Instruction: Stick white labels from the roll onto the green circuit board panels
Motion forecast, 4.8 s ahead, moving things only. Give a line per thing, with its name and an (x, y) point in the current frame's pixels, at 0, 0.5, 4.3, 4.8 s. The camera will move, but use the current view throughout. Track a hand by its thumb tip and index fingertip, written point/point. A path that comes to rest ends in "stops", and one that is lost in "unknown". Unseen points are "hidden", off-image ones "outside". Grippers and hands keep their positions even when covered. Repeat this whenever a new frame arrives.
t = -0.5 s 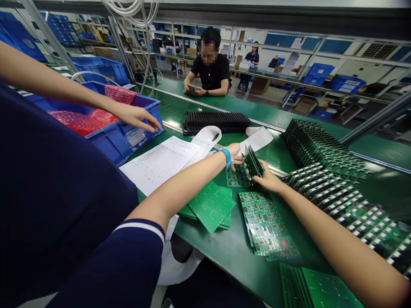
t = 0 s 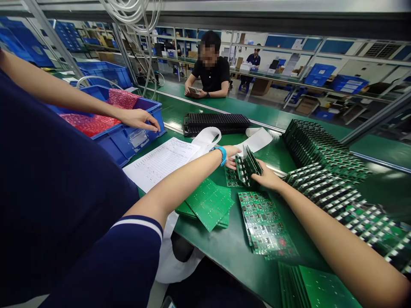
stack of small component circuit boards: (247, 167) (236, 174) (252, 156) (256, 159)
right hand: (252, 174)/(252, 159) (239, 187)/(237, 166) (250, 156)/(250, 156) (249, 174)/(264, 150)

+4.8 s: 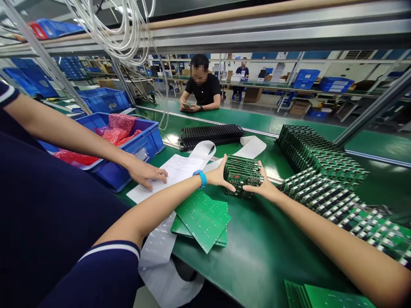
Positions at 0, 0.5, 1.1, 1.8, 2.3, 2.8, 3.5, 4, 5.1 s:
stack of green circuit panels: (198, 226) (198, 226) (198, 226) (198, 226) (200, 223) (204, 221) (245, 227) stops
single green circuit panel: (203, 219) (203, 219) (203, 219) (196, 213) (243, 178) (200, 219) hidden hidden hidden
left hand: (234, 191)/(224, 153) (236, 192)/(224, 155) (236, 174)/(235, 170) (178, 183)/(180, 178) (174, 216)/(185, 213) (178, 195)/(188, 212) (215, 227)/(219, 214) (234, 243)/(245, 227) (237, 283)/(250, 242)
right hand: (244, 186)/(257, 160) (241, 187)/(247, 162) (241, 166)/(242, 168) (192, 252)/(202, 200) (277, 175)/(232, 172) (217, 249)/(204, 207) (251, 205)/(238, 209) (247, 218)/(239, 212) (253, 220)/(241, 219)

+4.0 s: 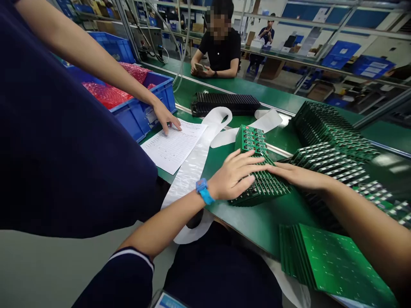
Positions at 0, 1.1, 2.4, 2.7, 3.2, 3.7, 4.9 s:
stack of green circuit panels: (258, 182) (258, 183) (254, 183) (242, 182) (253, 187) (254, 190) (255, 198)
left hand: (253, 182)/(265, 172) (251, 211)/(266, 185) (260, 217)/(267, 168) (263, 218)/(227, 168) (250, 210)/(247, 160) (256, 233)/(223, 176) unknown
right hand: (264, 170)/(255, 167) (270, 171)/(256, 172) (264, 179)/(253, 175) (263, 190)/(250, 170) (265, 204)/(263, 158) (263, 207)/(262, 165) (259, 212)/(262, 175)

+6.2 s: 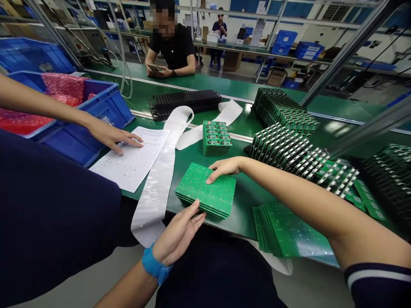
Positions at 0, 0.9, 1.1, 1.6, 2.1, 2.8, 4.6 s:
stack of green panels with white connectors: (292, 231) (299, 229) (298, 235) (294, 222) (295, 222) (295, 222) (298, 224)
left hand: (200, 199)/(207, 196) (290, 226)/(281, 221) (290, 235)/(264, 210) (268, 233)/(264, 195) (278, 232)/(262, 192) (296, 252)/(257, 189) (292, 248)/(267, 211)
right hand: (207, 186)/(206, 185) (330, 222)/(310, 224) (325, 233)/(306, 227) (313, 239)/(319, 214) (300, 239)/(305, 214) (299, 249)/(301, 217) (311, 227)/(297, 224)

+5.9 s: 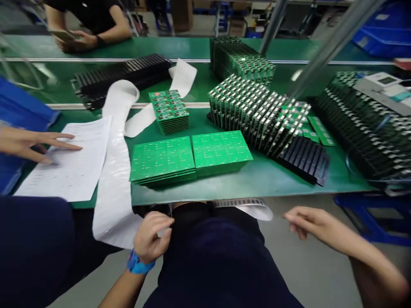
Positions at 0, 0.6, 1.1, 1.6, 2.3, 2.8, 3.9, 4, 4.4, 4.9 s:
strip of white labels: (249, 208) (262, 231) (189, 257) (74, 299) (185, 205) (172, 198) (165, 213) (164, 213) (162, 212) (165, 208)
left hand: (171, 226)/(170, 219) (238, 234)/(245, 214) unknown
right hand: (288, 216)/(286, 221) (287, 259)/(276, 270) (236, 240)/(223, 213) (225, 182)/(214, 176) (185, 191)/(184, 198) (181, 189)/(173, 184) (133, 165)/(140, 168) (133, 167)/(139, 170) (136, 168)/(140, 167) (146, 163)/(139, 155)

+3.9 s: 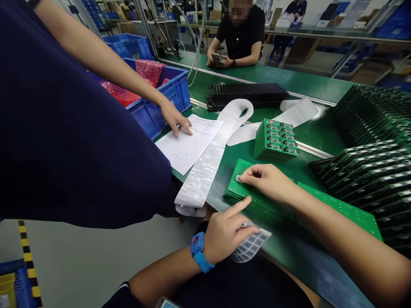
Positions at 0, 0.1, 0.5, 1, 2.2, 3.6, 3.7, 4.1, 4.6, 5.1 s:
strip of white labels: (249, 243) (249, 242) (249, 241) (254, 240) (265, 250) (262, 236) (266, 241) (269, 242) (270, 234) (273, 245)
small white label: hidden hidden hidden hidden (270, 188) (262, 189) stops
small white label: hidden hidden hidden hidden hidden hidden hidden hidden (300, 205) (294, 213)
left hand: (258, 231)/(253, 230) (258, 229)/(252, 227) (257, 227)/(251, 226) (249, 223)/(253, 224) (254, 224)/(254, 236) (261, 222)/(261, 217) (264, 224)/(267, 221) (268, 222)/(266, 228) (267, 215)/(268, 216) (275, 236)/(277, 229)
right hand: (240, 177)/(244, 183) (237, 177)/(240, 183) (238, 179)/(240, 180) (249, 181)/(247, 170) (272, 187)/(273, 196) (280, 222)/(278, 213) (279, 231)/(280, 232) (290, 241)/(283, 224) (306, 208)/(302, 210) (310, 227)/(301, 211)

